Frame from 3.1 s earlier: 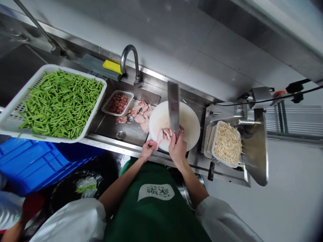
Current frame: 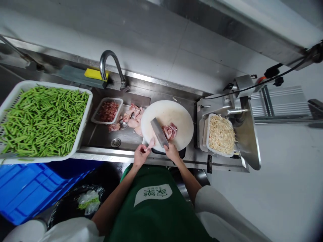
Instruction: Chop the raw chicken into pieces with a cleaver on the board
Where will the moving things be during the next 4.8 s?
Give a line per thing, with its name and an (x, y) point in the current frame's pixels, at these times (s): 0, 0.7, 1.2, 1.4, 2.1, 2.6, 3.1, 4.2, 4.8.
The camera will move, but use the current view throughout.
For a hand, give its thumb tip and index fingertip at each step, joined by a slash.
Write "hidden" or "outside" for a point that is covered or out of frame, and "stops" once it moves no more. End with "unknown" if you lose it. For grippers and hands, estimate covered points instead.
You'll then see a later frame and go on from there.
steel cleaver: (159, 133) (173, 128) (173, 129) (182, 96) (158, 127) (164, 135) (152, 127) (154, 130) (172, 143)
pale raw chicken piece: (153, 141) (162, 135) (164, 135) (165, 133) (159, 136) (157, 136) (154, 138) (155, 142) (164, 139)
left hand: (151, 148)/(146, 150) (156, 141)/(156, 138) (158, 138)/(156, 135) (158, 138)/(155, 136) (159, 139)/(157, 136) (155, 139)/(154, 137) (155, 140)/(156, 140) (156, 144)/(158, 142) (160, 136)/(162, 135)
right hand: (165, 146)/(165, 144) (177, 141)/(177, 138) (178, 140)/(177, 139) (179, 127)/(178, 125) (162, 139)/(161, 137) (168, 148)/(167, 149) (158, 140)/(157, 140) (158, 143)/(159, 147) (176, 158)/(175, 164)

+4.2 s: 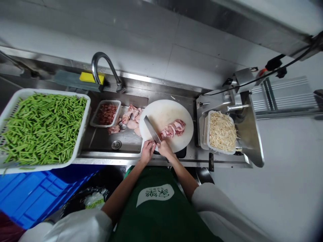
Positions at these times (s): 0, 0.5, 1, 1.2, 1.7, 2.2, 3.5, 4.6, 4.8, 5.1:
steel cleaver: (152, 130) (171, 142) (189, 146) (176, 147) (165, 139) (158, 139) (163, 125) (160, 136) (156, 127) (152, 121)
pale raw chicken piece: (154, 143) (162, 139) hidden hidden hidden hidden hidden hidden hidden hidden
red and pink raw chicken piece: hidden (172, 129) (167, 130) (164, 124) (149, 128) (155, 128) (156, 137) (155, 135) (155, 134) (153, 137)
left hand: (155, 144)/(156, 143) (159, 136)/(160, 135) (169, 129)/(167, 129) (165, 124)/(163, 125) (144, 129)/(141, 131) unknown
right hand: (157, 144)/(158, 147) (176, 157)/(175, 164) (189, 160)/(186, 166) (181, 162)/(180, 168) (171, 153)/(170, 155) (164, 150)/(165, 154) (166, 140)/(164, 141) (164, 149)/(164, 151) (160, 140)/(160, 138) (159, 136)/(158, 137)

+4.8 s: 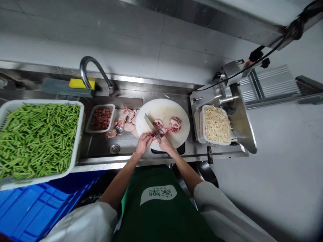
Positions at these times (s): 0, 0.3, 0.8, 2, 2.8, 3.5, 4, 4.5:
steel cleaver: (153, 128) (148, 122) (148, 122) (168, 127) (148, 126) (163, 128) (156, 129) (151, 127)
left hand: (151, 139)/(152, 138) (146, 142)/(145, 139) (149, 142)/(151, 142) (157, 133)/(158, 132) (144, 141)/(146, 140) (157, 139)/(154, 135) (152, 141)/(152, 139) (153, 141)/(153, 139)
right hand: (158, 140)/(158, 139) (156, 136)/(155, 138) (155, 134)/(156, 138) (173, 140)/(172, 140) (156, 141)/(156, 141) (167, 141)/(167, 142) (162, 141)/(161, 142) (154, 142)/(155, 144)

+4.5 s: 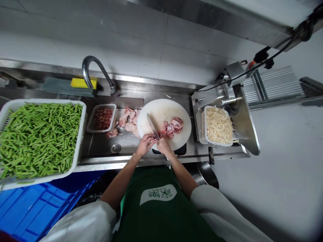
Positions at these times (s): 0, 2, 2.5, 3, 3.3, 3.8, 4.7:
steel cleaver: (153, 127) (162, 118) (200, 141) (196, 146) (197, 145) (185, 149) (175, 138)
raw chicken piece with fatty skin: (177, 124) (177, 124) (177, 124) (177, 124) (179, 124) (171, 112) (155, 125)
left hand: (155, 141)/(155, 139) (155, 142)/(155, 140) (172, 130)/(173, 129) unknown
right hand: (156, 142)/(156, 144) (166, 135)/(166, 138) (196, 155)/(192, 160) (195, 161)/(192, 166) (197, 160)/(194, 166) (191, 165)/(188, 169) (180, 153)/(179, 151)

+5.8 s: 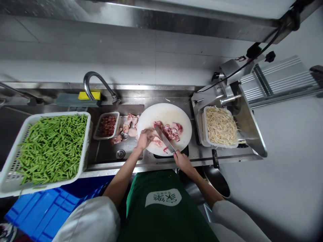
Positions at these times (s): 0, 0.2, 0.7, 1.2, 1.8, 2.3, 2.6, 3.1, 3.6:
steel cleaver: (165, 140) (160, 139) (153, 137) (153, 134) (155, 136) (180, 153) (178, 144) (158, 139) (152, 131)
left hand: (155, 137)/(154, 134) (139, 143)/(140, 142) (125, 158)/(126, 159) (147, 147)/(148, 147) (151, 146)/(153, 143) (155, 142)/(158, 136) (159, 143)/(156, 139) (156, 146)/(157, 143) (156, 144)/(157, 143)
right hand: (174, 154)/(175, 154) (172, 153)/(174, 152) (164, 149)/(166, 148) (166, 147)/(168, 146) (165, 148)/(166, 148) (193, 165)/(194, 166) (187, 160)/(188, 163) (167, 152)/(168, 152) (163, 144)/(164, 144)

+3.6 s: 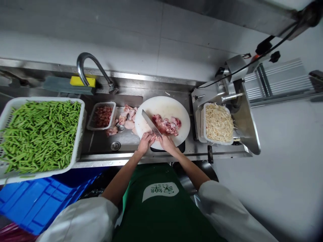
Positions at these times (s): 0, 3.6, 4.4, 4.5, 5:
steel cleaver: (151, 124) (166, 138) (162, 136) (161, 137) (149, 136)
right hand: (161, 138)/(162, 139) (174, 154)/(174, 155) (171, 150)/(172, 151) (170, 151)/(172, 151) (158, 149)/(159, 150)

